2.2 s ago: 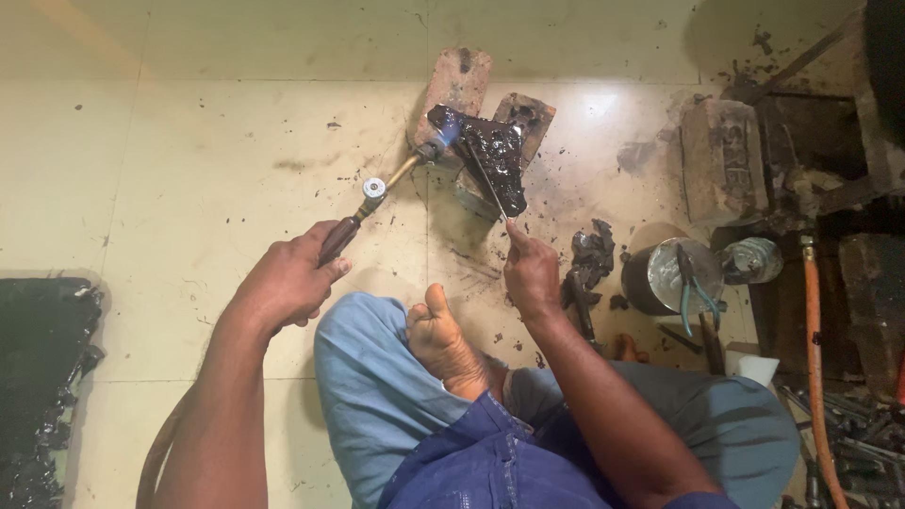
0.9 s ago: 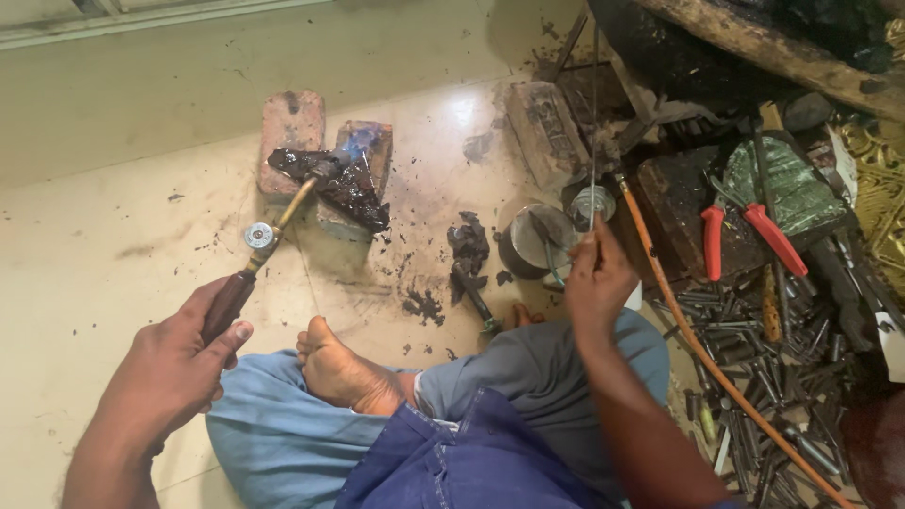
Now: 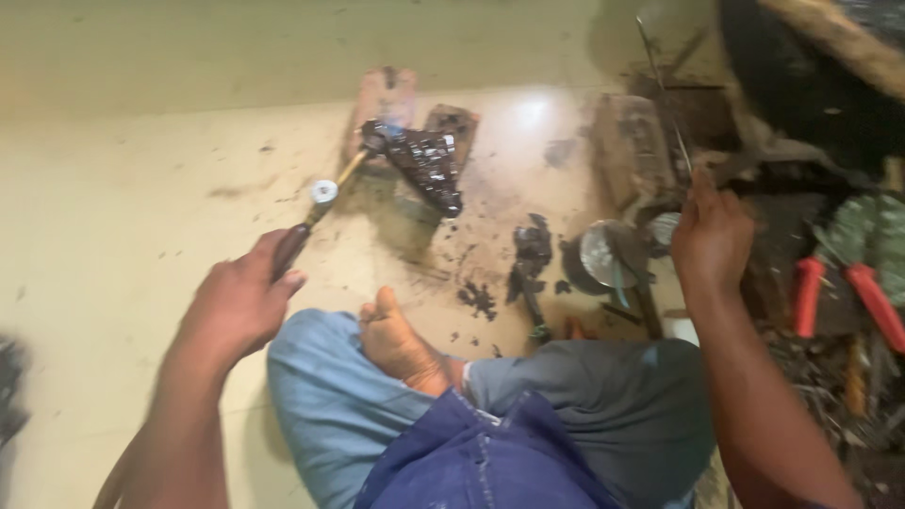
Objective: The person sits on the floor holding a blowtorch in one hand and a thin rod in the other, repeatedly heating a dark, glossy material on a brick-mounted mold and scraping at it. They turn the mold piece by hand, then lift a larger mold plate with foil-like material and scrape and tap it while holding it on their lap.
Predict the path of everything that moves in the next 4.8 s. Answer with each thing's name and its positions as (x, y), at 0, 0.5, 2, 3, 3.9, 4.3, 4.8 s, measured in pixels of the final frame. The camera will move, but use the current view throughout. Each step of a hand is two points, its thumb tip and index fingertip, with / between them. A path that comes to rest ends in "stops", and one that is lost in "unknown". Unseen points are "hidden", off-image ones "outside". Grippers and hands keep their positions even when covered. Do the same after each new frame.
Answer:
brass blowtorch with brown handle and hose: (317, 211) (318, 208) (295, 210) (284, 205) (278, 213) (296, 232) (318, 225)
thin metal rod: (669, 110) (528, 212) (433, 191) (425, 186) (428, 178) (445, 191) (435, 194)
left hand: (301, 273)/(287, 230) (296, 271)/(284, 242) (285, 268)/(269, 238) (278, 266)/(262, 236) (271, 277)/(258, 248) (282, 294)/(268, 259) (303, 282)/(290, 245)
right hand: (693, 200)/(698, 177) (562, 284)/(558, 263) (462, 239)/(454, 220) (453, 225)/(444, 206) (452, 214)/(445, 201) (470, 243)/(465, 224) (467, 247)/(461, 232)

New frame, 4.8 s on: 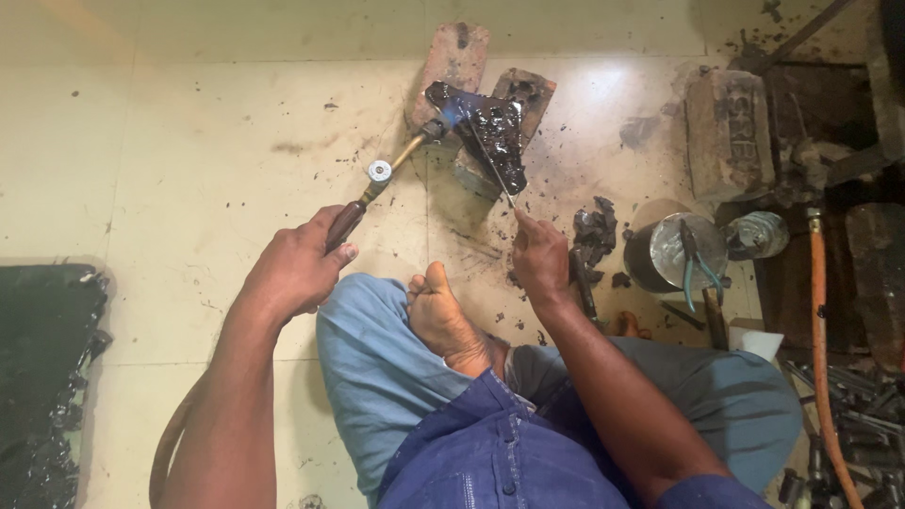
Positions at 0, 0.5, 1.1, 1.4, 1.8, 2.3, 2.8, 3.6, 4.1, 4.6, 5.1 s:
brass blowtorch with brown handle and hose: (373, 189) (381, 197) (411, 182) (412, 183) (411, 186) (393, 193) (387, 192) (382, 194) (401, 194) (404, 197) (395, 226)
thin metal rod: (493, 167) (514, 178) (527, 181) (526, 184) (525, 182) (515, 188) (514, 189) (511, 185) (519, 192) (522, 180) (530, 220)
left hand: (354, 246)/(344, 207) (359, 253)/(351, 214) (385, 239)/(376, 203) (389, 239)/(379, 204) (386, 241)/(379, 205) (367, 250)/(364, 214) (366, 247)/(358, 208) (357, 252)/(349, 214) (375, 251)/(369, 213) (374, 256)/(375, 217) (360, 285)/(361, 243)
right hand: (521, 226)/(516, 209) (534, 227)/(531, 209) (547, 238)/(542, 220) (543, 241)/(540, 223) (545, 239)/(542, 220) (538, 253)/(535, 232) (533, 250)/(530, 229) (530, 248)/(528, 225) (539, 256)/(538, 233) (540, 234)/(539, 213) (559, 284)/(555, 259)

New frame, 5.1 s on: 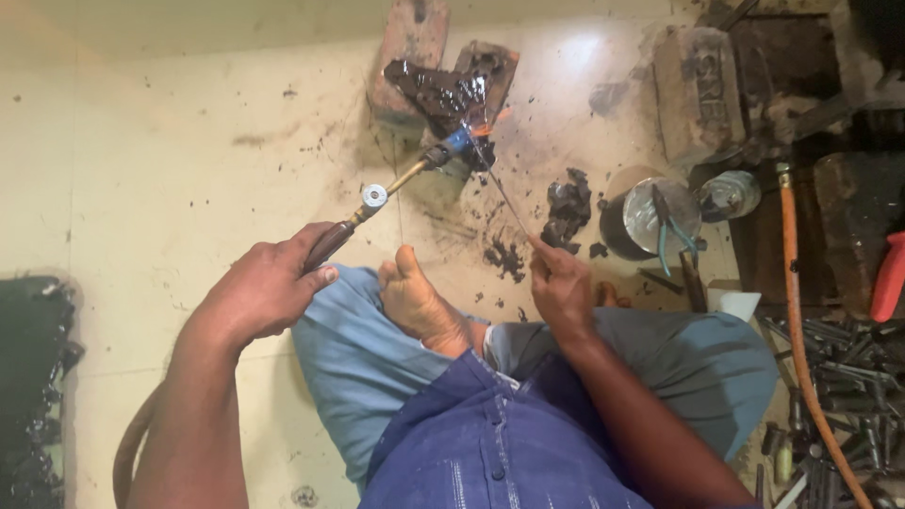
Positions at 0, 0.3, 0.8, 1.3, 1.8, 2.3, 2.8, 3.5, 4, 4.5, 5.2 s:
brass blowtorch with brown handle and hose: (365, 212) (378, 222) (365, 219) (346, 223) (359, 235) (361, 230) (411, 219) (490, 204) (361, 210) (324, 240) (332, 238)
thin metal rod: (505, 197) (516, 218) (522, 222) (518, 228) (532, 217) (535, 219) (537, 249) (536, 288) (550, 260) (561, 201) (494, 184)
left hand: (334, 274)/(333, 232) (343, 286)/(344, 239) (336, 281)/(337, 233) (328, 285)/(320, 237) (336, 297)/(334, 250) (333, 293)/(329, 249) (386, 285)/(375, 233) (450, 270)/(456, 213) (365, 265)/(335, 224) (343, 293)/(342, 295) (346, 294)/(344, 294)
right hand: (539, 259)/(534, 234) (561, 291)/(550, 267) (566, 302)/(559, 278) (567, 307)/(560, 284) (577, 299)/(569, 273) (582, 295)/(573, 273) (550, 309)/(558, 276) (492, 213)/(535, 183) (547, 237)/(563, 216) (589, 268)/(589, 253) (531, 234)/(528, 218)

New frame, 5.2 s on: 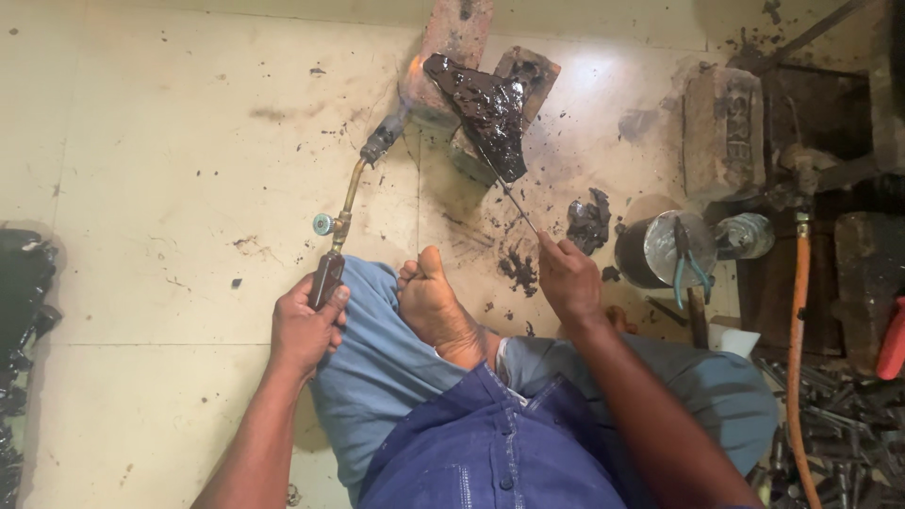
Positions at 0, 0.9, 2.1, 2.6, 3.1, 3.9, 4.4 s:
thin metal rod: (509, 194) (493, 182) (507, 170) (493, 177) (485, 166) (496, 154) (495, 150)
right hand: (541, 249)/(539, 232) (526, 248)/(523, 233) (535, 226)/(533, 213) (527, 228)/(524, 213) (518, 216)/(516, 202) (521, 190)/(517, 178) (523, 191)/(519, 178)

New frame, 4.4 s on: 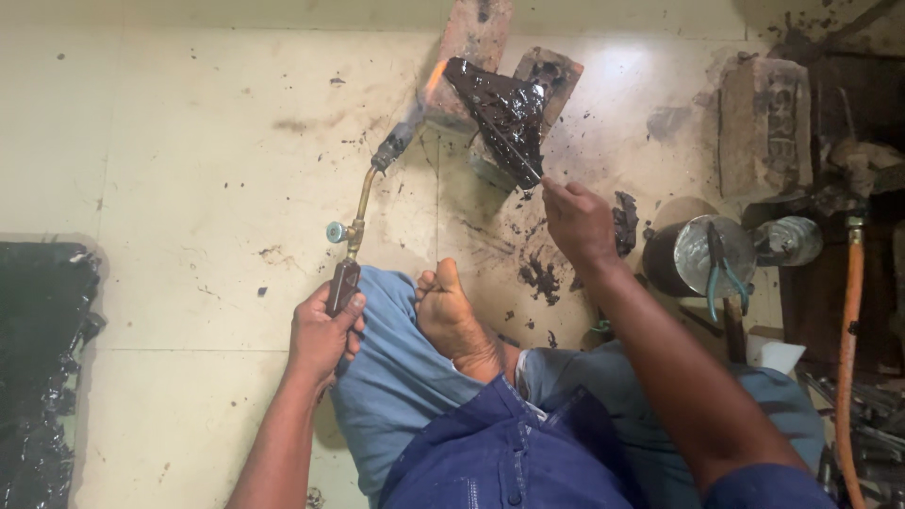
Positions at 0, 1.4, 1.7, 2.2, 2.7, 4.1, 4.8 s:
thin metal rod: (516, 153) (504, 141) (504, 143) (498, 126) (497, 120) (531, 128) (546, 189)
left hand: (365, 295)/(363, 294) (362, 292)/(362, 281) (362, 294)/(361, 281) (361, 294)/(360, 282) (363, 294)/(363, 282) (361, 293)/(360, 281) (352, 291)/(352, 279)
right hand: (546, 194)/(542, 181) (541, 183)/(533, 169) (538, 179)/(531, 166) (525, 157)/(518, 146) (526, 148)/(519, 140) (566, 175)/(559, 162) (587, 254)/(586, 238)

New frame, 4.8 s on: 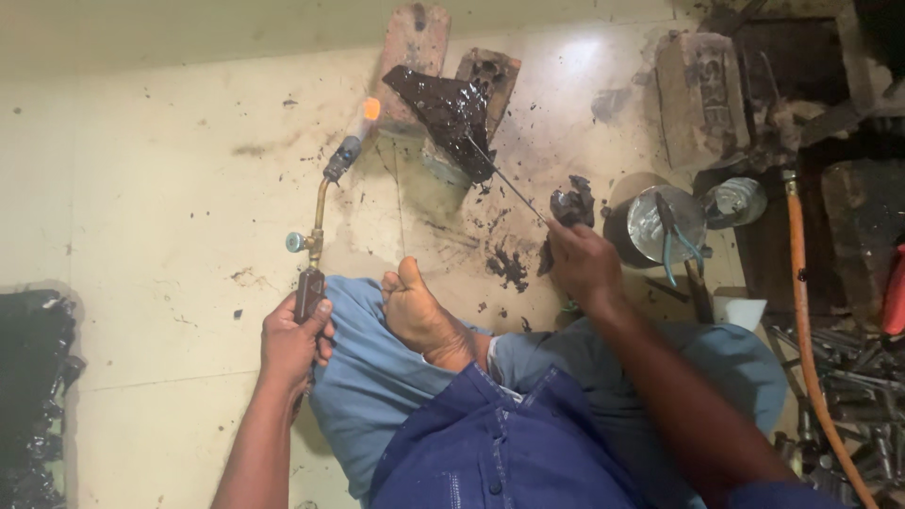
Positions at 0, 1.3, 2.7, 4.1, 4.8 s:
brass blowtorch with brown handle and hose: (315, 243) (317, 241) (320, 241) (346, 137) (373, 110)
thin metal rod: (509, 182) (529, 226) (542, 214) (513, 234) (511, 233)
left hand: (330, 303)/(330, 292) (331, 300)/(330, 302) (335, 297)/(334, 296) (340, 187)/(321, 177) (359, 163)/(345, 152)
right hand: (557, 240)/(554, 225) (577, 285)/(571, 269) (580, 272)/(581, 259) (538, 288)/(535, 268) (535, 289)/(533, 269)

